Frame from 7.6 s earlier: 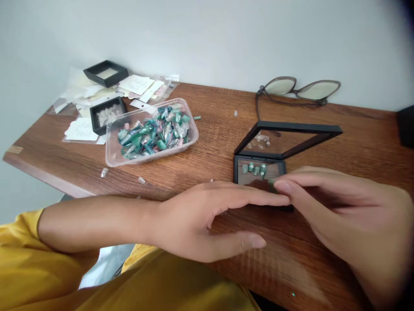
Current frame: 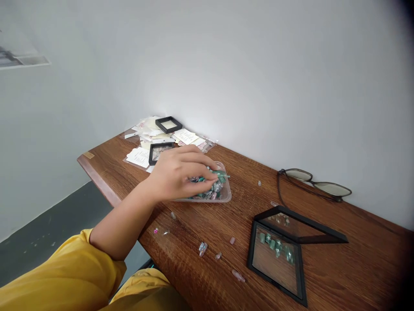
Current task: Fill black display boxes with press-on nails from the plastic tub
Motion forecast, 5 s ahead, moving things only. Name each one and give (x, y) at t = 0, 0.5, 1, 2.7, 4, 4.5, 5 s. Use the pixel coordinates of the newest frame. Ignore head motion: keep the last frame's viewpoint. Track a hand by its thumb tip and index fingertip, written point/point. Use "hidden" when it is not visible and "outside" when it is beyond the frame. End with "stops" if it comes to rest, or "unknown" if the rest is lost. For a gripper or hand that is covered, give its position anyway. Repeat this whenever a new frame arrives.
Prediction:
wide green jeweled press-on nail: (218, 176) (244, 213) (253, 269) (264, 293) hidden (273, 266) (266, 256)
left hand: (216, 178)/(210, 183) (239, 227)/(224, 212) (266, 276)/(254, 262) (255, 302)/(253, 297) outside outside/(276, 280) (247, 294)/(265, 276)

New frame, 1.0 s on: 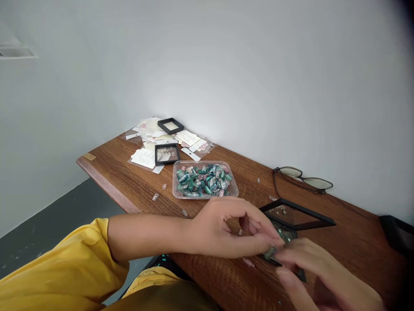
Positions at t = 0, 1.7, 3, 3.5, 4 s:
wide green jeweled press-on nail: (271, 251) (282, 270) hidden (277, 251) (270, 244)
left hand: (285, 255)/(274, 245) (279, 276)/(275, 274) (284, 303)/(302, 289) (265, 291)/(283, 262) (261, 276)/(273, 260)
right hand: (276, 260)/(274, 262) (264, 269)/(253, 237) unknown

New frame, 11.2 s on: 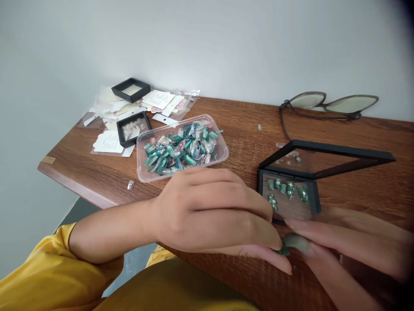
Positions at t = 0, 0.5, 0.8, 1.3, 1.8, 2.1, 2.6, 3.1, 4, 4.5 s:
plain green press-on nail: hidden (298, 218) (298, 214) (281, 209) (278, 210) (278, 208) (283, 209) stops
plain green press-on nail: (284, 251) (276, 245) (270, 244) (273, 246) (277, 248) (288, 261) (295, 263) (293, 273) (291, 259) (290, 255)
left hand: (282, 267)/(275, 236) (270, 277)/(266, 241) (269, 280)/(258, 249) (277, 269)/(262, 243) (287, 275)/(270, 252) (302, 304)/(266, 273) (287, 292)/(280, 294) outside/(286, 284) (283, 282)/(285, 264) (273, 270)/(286, 258)

